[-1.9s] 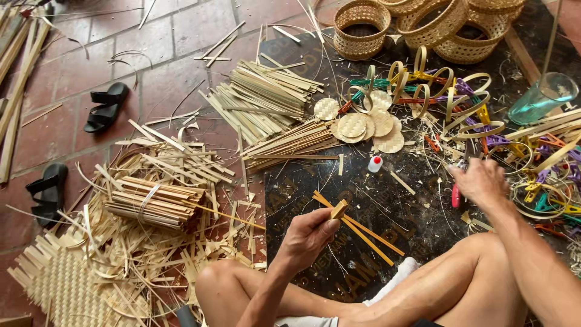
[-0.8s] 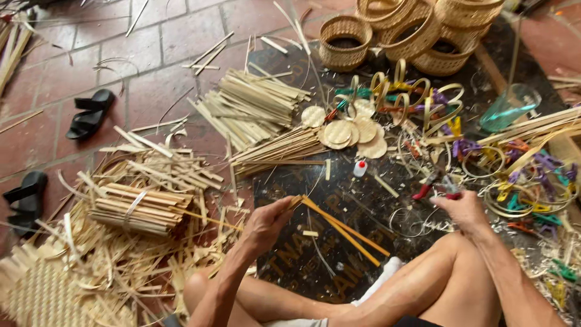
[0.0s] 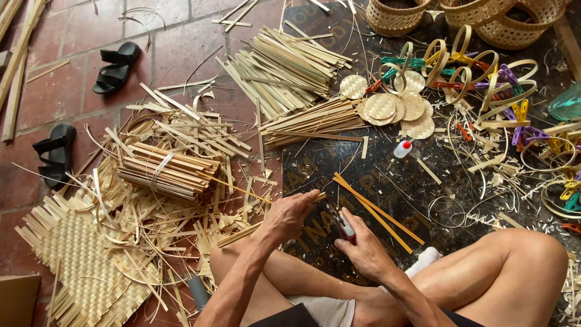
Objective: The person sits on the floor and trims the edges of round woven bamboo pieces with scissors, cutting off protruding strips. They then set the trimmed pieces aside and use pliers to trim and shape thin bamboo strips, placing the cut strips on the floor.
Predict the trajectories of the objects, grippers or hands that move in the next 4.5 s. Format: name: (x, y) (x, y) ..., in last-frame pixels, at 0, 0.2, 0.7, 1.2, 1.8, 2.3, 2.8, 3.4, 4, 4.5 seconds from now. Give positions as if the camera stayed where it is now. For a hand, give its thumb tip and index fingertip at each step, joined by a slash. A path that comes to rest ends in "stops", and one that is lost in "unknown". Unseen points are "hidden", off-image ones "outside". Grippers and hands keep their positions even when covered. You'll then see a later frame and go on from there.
red-handled pruning shears: (343, 224) (340, 223) (339, 222) (332, 211) (317, 229) stops
bunch of thin bamboo strips: (271, 221) (270, 220) (270, 214) (278, 199) (332, 184) (345, 189) (411, 186) (427, 183) stops
bunch of orange bamboo strips: (377, 211) (377, 211) (377, 211) (377, 211) (377, 211) (377, 211) (377, 211) (356, 184) (356, 165) (361, 183)
single thin bamboo strip: hidden hidden hidden hidden hidden hidden (249, 183) (268, 196) hidden hidden
left hand: (313, 206)/(319, 191) (311, 205)/(318, 191) (312, 204)/(317, 191) (304, 194)/(309, 183) (329, 191)/(334, 191) (342, 197)/(349, 198) (235, 168)/(243, 164) (241, 169)/(256, 163) (356, 172)/(360, 159) (363, 186)/(360, 175)
right hand: (338, 242)/(345, 208) (333, 239)/(341, 208) (332, 240)/(339, 204) (321, 211)/(328, 213) (334, 185)/(332, 182) (352, 190)/(347, 188) (464, 178)/(469, 173) (371, 207)/(375, 205) (344, 210)/(351, 188) (342, 205)/(345, 191)

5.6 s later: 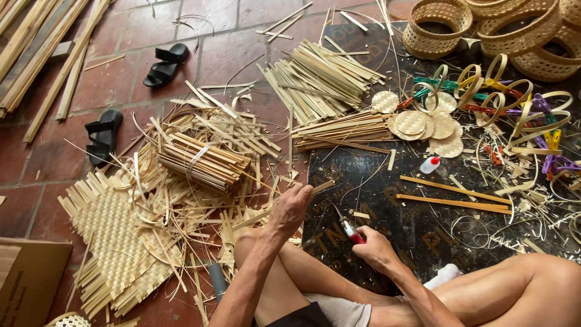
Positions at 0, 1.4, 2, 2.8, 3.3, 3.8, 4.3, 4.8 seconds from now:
red-handled pruning shears: (350, 229) (346, 225) (336, 229) stops
bunch of orange bamboo strips: (295, 198) (284, 219) (342, 174) (411, 210) (443, 190) stops
single thin bamboo strip: hidden hidden hidden (329, 203) (247, 218) (241, 210) (247, 211) (307, 200)
bunch of thin bamboo strips: hidden hidden hidden hidden hidden (250, 156) (242, 154) (314, 189)
left hand: (313, 195)/(311, 190) (317, 208)/(314, 209) (333, 182)/(341, 180) (329, 180)/(333, 183) (201, 208)/(214, 198) (207, 204)/(220, 195) (212, 202)/(225, 194) (295, 178)/(305, 173)
right hand: (355, 247)/(357, 234) (339, 230)/(346, 226) (349, 179)/(347, 172) (450, 190)/(447, 193) (294, 184)/(299, 181) (253, 161)/(258, 164) (244, 155)/(250, 160) (344, 222)/(337, 216)

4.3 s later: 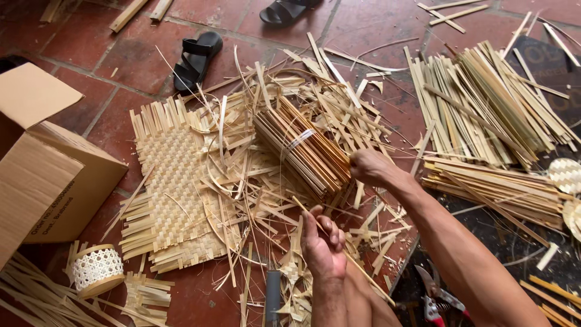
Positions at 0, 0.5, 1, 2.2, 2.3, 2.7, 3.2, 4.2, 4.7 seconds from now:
single thin bamboo strip: (343, 250) (433, 281) hidden hidden hidden hidden hidden hidden hidden
bunch of thin bamboo strips: (350, 163) (416, 247) (516, 310) outside outside outside (343, 250) (337, 255) (362, 234)
left hand: (305, 216)/(320, 211) (431, 247)/(443, 243) outside outside outside outside (448, 283)/(441, 268) (421, 277)/(415, 270) (424, 265)/(422, 246)
right hand: (352, 167)/(355, 175) outside/(457, 315) outside outside outside outside outside/(445, 295) (423, 324)/(429, 290) (416, 304)/(448, 282)

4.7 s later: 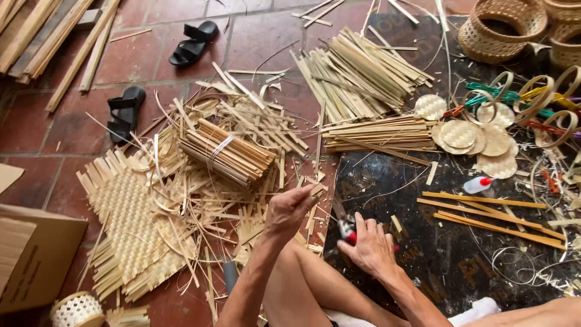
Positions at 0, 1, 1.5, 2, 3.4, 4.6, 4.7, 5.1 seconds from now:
red-handled pruning shears: (349, 231) (351, 239) (351, 239) (351, 239) (351, 239) (351, 239) (389, 234) (360, 234)
single thin bamboo strip: hidden (306, 197) (245, 208) (245, 202) hidden hidden hidden hidden
bunch of thin bamboo strips: (295, 202) (491, 218) (481, 202) stops
bunch of pale bamboo strips: hidden hidden hidden (236, 164) (472, 245) (438, 267) (383, 249) (278, 236)
left hand: (318, 199)/(315, 186) (285, 173)/(299, 169) (203, 205)/(213, 193) (204, 200)/(217, 189) (439, 241)/(441, 232) (423, 227)/(421, 211) (391, 213)/(388, 200) (315, 210)/(311, 208)
right hand: (340, 238)/(357, 211) (573, 232)/(567, 235) (310, 179)/(309, 174) (258, 169)/(264, 170) (417, 260)/(414, 246) (344, 247)/(352, 231) (340, 247)/(353, 218) (362, 253)/(367, 232)

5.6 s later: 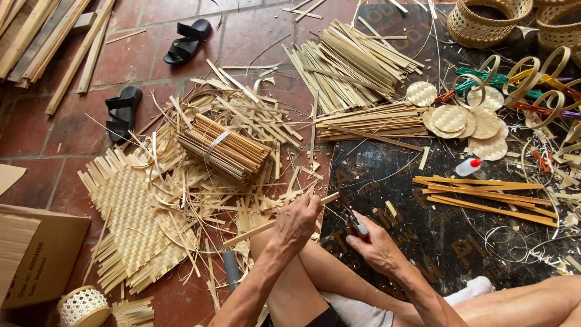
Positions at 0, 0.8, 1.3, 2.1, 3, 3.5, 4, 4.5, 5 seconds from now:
single thin bamboo strip: hidden hidden hidden (324, 167) (269, 202) (313, 206) hidden hidden hidden
bunch of pale bamboo strips: (281, 221) (285, 221) (285, 184) (470, 203) (478, 197) stops
bunch of thin bamboo strips: hidden hidden hidden hidden (256, 166) (321, 201) (432, 224) (426, 253) (427, 261)
left hand: (311, 204)/(313, 201) (321, 209)/(314, 209) (297, 186)/(299, 177) (320, 172)/(329, 167) (234, 194)/(243, 185) (286, 181)/(296, 175) (441, 235)/(440, 222) (439, 264)/(439, 244) (433, 261)/(441, 245)
right hand: (348, 239)/(350, 213) (343, 230)/(347, 218) (338, 227)/(348, 197) (545, 206)/(536, 209) (252, 162)/(263, 165) (362, 233)/(361, 240) (421, 253)/(418, 241) (410, 256)/(413, 254) (400, 257)/(402, 250)

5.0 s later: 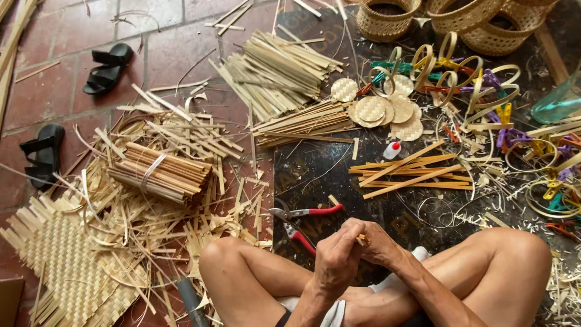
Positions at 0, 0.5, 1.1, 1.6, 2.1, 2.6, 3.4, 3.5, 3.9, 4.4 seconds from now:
red-handled pruning shears: (298, 223) (298, 223) (297, 221) (324, 215) (338, 223) (335, 223) (328, 217) (324, 209) (322, 227) (322, 227)
bunch of thin bamboo strips: (361, 240) (351, 217) (261, 177) (234, 227) (264, 225) (270, 229) (267, 214) (263, 209) (267, 181) (333, 228)
left hand: (361, 239)/(362, 223) (355, 219)/(353, 209) (269, 176)/(271, 177) (264, 206)/(264, 201) (298, 209)/(298, 202) (305, 214)/(301, 210) (301, 204)/(297, 201) (291, 197)/(291, 195) (275, 171)/(282, 172) (333, 198)/(345, 196)
right hand: (344, 242)/(345, 234) (343, 236)/(342, 233) (286, 242)/(288, 210) (322, 230)/(321, 209) (331, 238)/(335, 211) (327, 234)/(329, 209) (322, 224)/(326, 220) (316, 212)/(322, 209) (303, 217)/(309, 190) (359, 189)/(354, 191)

